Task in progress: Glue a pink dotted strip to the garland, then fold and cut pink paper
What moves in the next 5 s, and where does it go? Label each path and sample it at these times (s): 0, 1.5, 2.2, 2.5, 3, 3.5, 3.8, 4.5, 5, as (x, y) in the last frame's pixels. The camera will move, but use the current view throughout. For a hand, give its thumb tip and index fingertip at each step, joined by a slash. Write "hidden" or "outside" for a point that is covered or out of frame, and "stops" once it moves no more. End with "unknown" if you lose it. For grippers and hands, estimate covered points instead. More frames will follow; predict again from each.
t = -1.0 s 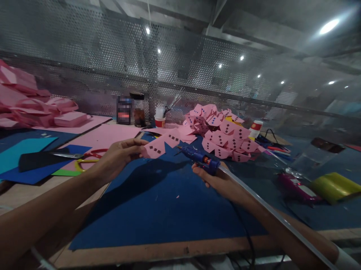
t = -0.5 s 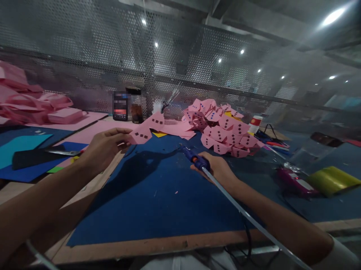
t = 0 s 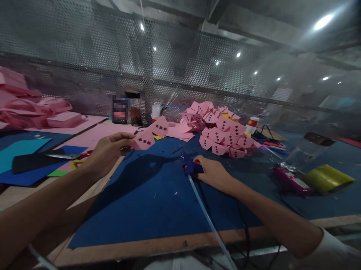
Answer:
pink dotted paper strip: (151, 133) (185, 150) (183, 155) (181, 156) (180, 155) (177, 162) (174, 174) (172, 182) (167, 183)
blue hot glue gun: (191, 167) (194, 173) stops
left hand: (137, 141)/(134, 138) (164, 143)/(161, 135) (165, 149)/(165, 145) (164, 150)/(162, 148) (163, 149)/(162, 144) (161, 148)/(165, 147) (171, 155)/(174, 153) (175, 164)/(173, 164) (172, 158)/(173, 159)
right hand: (191, 172)/(194, 164) (204, 146)/(200, 144) (201, 149)/(197, 149) (200, 152)/(196, 148) (198, 153)/(195, 148) (198, 156)/(194, 151) (195, 163)/(190, 157) (191, 170)/(185, 163) (188, 172)/(183, 163)

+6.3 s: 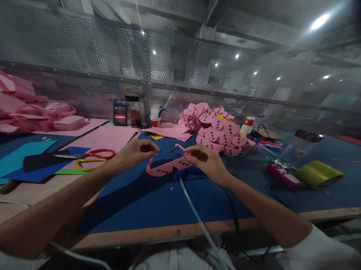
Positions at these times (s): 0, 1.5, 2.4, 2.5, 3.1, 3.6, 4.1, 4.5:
pink dotted paper strip: (169, 166) (177, 152) (219, 106) (221, 107) (219, 113) (218, 114) hidden hidden
left hand: (159, 153)/(159, 153) (158, 148)/(157, 149) (155, 141)/(159, 136) (155, 142)/(159, 137) (156, 144)/(161, 141) (157, 144)/(161, 141) (158, 144)/(160, 142) (159, 146)/(161, 147)
right hand: (187, 158)/(184, 152) (194, 146)/(193, 144) (236, 104)/(234, 104) (235, 105)/(234, 106) (230, 110)/(228, 110) (230, 112)/(228, 110) (200, 173)/(197, 165) (193, 174)/(194, 165)

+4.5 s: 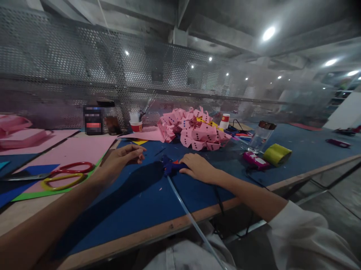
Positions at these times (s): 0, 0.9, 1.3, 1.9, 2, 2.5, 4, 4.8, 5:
blue hot glue gun: (172, 166) (161, 146) (156, 145) (154, 146) (155, 147) (157, 150) (159, 151) stops
left hand: (143, 150)/(145, 151) (172, 160)/(172, 159) (165, 154)/(166, 153) (165, 158)/(165, 154) (166, 159)/(166, 156) (167, 163)/(165, 162) (170, 165)/(167, 165) stops
right hand: (180, 172)/(180, 164) (175, 158)/(166, 158) (169, 165)/(167, 165) (180, 153)/(180, 146) (181, 152)/(180, 148) (183, 153)/(182, 151) stops

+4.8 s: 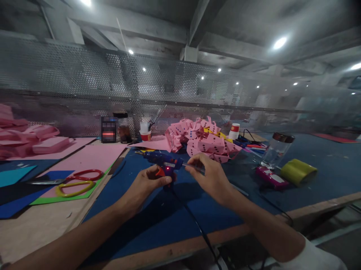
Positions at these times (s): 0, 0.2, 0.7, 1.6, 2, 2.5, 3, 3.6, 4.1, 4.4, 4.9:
blue hot glue gun: (165, 161) (165, 162) (165, 161) (164, 162) (165, 161) (161, 160) (160, 160) (150, 163) (165, 160) (198, 161) (275, 176)
left hand: (172, 178)/(170, 177) (172, 179)/(170, 177) (173, 179)/(170, 176) (172, 179)/(171, 177) (173, 178)/(170, 178) (171, 175)/(170, 173) (171, 177)/(170, 171) (170, 179)/(164, 177) (172, 180)/(175, 171) (172, 178)/(173, 172) (171, 177)/(171, 173)
right hand: (187, 168)/(188, 163) (187, 167)/(189, 165) (187, 167)/(187, 161) (187, 166)/(188, 164) (187, 166)/(188, 165) (189, 166)/(188, 157) (170, 190)/(171, 182) (163, 186)/(164, 181) (171, 185)/(170, 171) (199, 178)/(201, 170) (251, 175)/(250, 169)

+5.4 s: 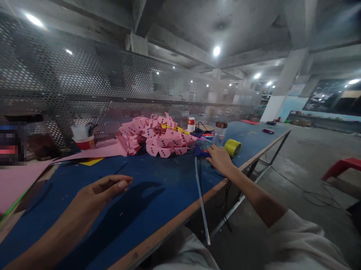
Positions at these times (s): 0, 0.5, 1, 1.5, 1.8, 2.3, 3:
blue hot glue gun: (201, 151) (192, 157) (183, 164) hidden hidden hidden hidden
left hand: (127, 181)/(128, 179) (128, 182)/(132, 181) (114, 190)/(122, 188) outside outside outside outside

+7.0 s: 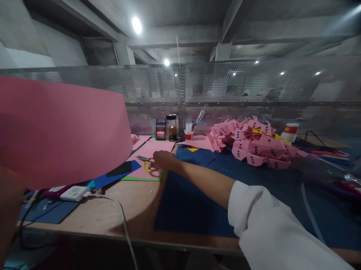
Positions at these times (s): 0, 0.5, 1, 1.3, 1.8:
plain pink paper sheet: hidden hidden (245, 194) (223, 204) (224, 188)

